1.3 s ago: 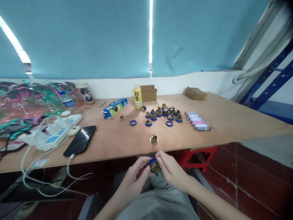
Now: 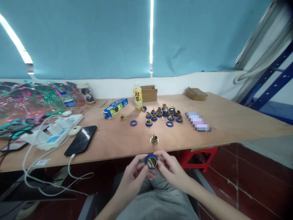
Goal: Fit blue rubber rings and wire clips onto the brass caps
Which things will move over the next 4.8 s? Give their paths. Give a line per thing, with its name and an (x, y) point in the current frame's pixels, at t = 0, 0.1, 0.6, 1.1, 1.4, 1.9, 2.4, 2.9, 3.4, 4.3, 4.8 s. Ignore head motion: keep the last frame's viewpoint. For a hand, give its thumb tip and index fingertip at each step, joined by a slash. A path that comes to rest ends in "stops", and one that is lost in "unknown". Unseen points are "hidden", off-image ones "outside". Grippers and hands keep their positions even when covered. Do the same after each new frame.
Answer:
right hand: (157, 162)/(152, 161) (156, 163)/(152, 161) (157, 161)/(153, 160) (157, 160)/(153, 159) (157, 160)/(153, 159) (157, 160)/(154, 161) (158, 160)/(154, 160) (157, 164)/(155, 163) (156, 167)/(154, 165) stops

